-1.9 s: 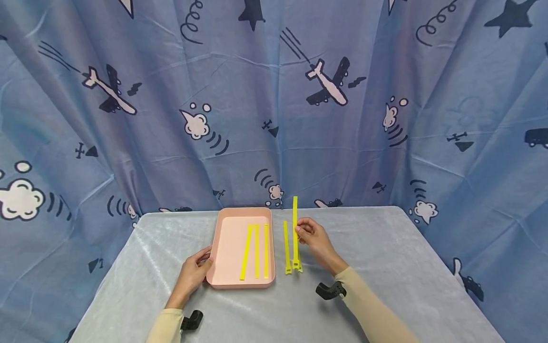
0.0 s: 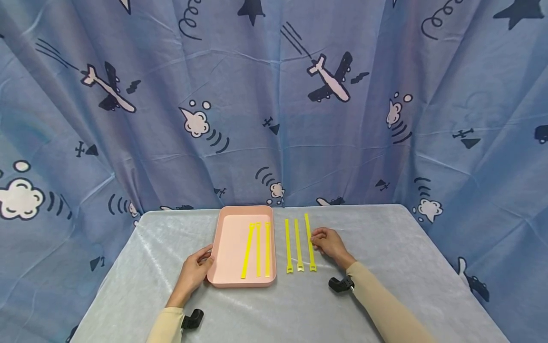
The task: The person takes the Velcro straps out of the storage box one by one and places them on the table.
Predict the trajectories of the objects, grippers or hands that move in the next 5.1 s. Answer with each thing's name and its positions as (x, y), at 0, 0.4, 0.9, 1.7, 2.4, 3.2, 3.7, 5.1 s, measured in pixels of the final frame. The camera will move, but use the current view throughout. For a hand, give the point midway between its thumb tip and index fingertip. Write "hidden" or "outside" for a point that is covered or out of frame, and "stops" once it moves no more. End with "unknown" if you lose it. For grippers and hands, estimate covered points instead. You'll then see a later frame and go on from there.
right hand: (321, 237) (321, 235) (319, 233) (304, 232) (283, 231) (261, 237) (254, 244) (254, 251)

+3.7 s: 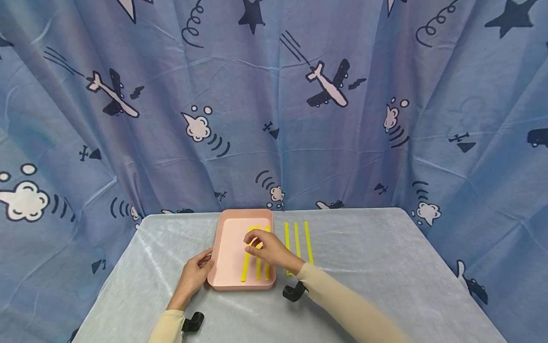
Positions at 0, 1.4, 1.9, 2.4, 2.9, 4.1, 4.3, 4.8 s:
right hand: (254, 246) (254, 254) (251, 253) stops

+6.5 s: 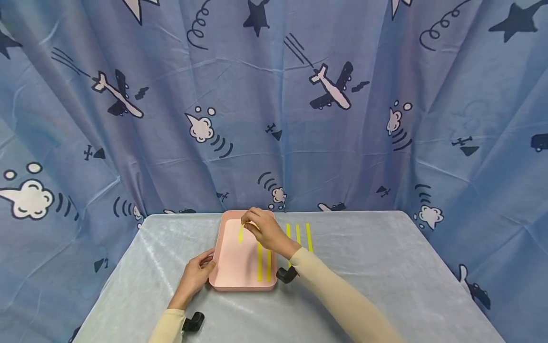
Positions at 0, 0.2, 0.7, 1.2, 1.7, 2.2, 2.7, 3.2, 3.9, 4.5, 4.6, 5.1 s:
yellow Velcro strap: (242, 227) (249, 222) (266, 221) (290, 227) (312, 232) (320, 238) (320, 240) (320, 243) (321, 245) (322, 250) stops
right hand: (252, 225) (257, 219) (276, 214) (303, 222) (324, 227) (333, 235) (333, 237) (332, 240) (332, 241) (332, 235) (332, 233) (319, 232)

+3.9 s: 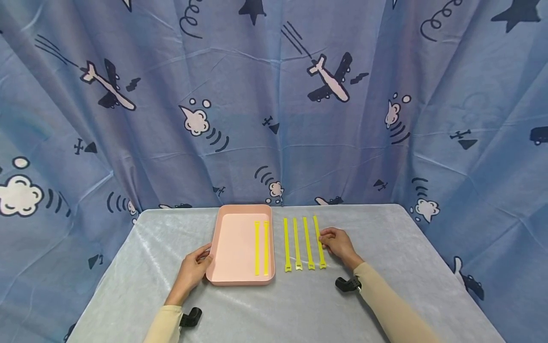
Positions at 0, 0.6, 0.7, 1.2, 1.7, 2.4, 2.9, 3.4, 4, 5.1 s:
right hand: (329, 236) (330, 229) (329, 227) (317, 227) (302, 230) (282, 232) (271, 236) (265, 239) (262, 245) (257, 248)

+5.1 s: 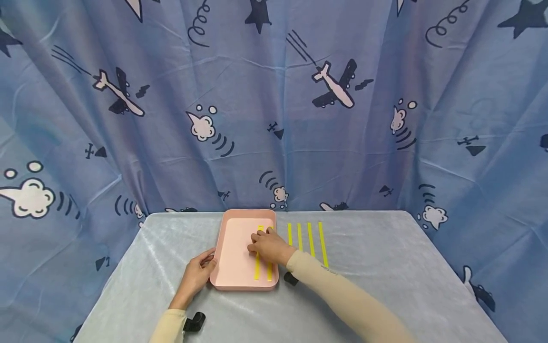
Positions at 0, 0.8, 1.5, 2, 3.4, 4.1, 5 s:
yellow Velcro strap: (258, 253) (254, 255) (250, 253) (252, 248) (273, 241) (287, 241) (318, 244)
right hand: (261, 253) (260, 256) (258, 254) (261, 248) (279, 236) (295, 233) (326, 233)

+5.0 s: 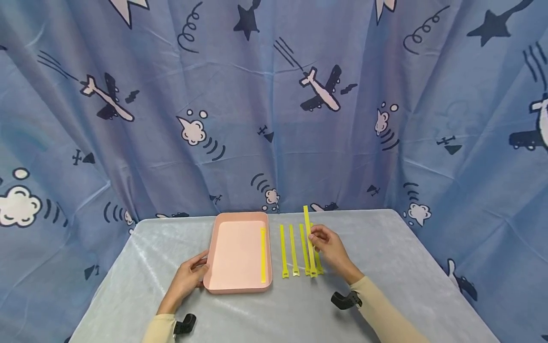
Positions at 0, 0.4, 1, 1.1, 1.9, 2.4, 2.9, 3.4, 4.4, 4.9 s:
yellow Velcro strap: (309, 241) (318, 239) (324, 240) (325, 242) (326, 245) (326, 245) stops
right hand: (317, 233) (329, 233) (337, 235) (338, 235) (337, 238) (338, 240) (333, 239) (317, 234) (284, 233) (273, 235)

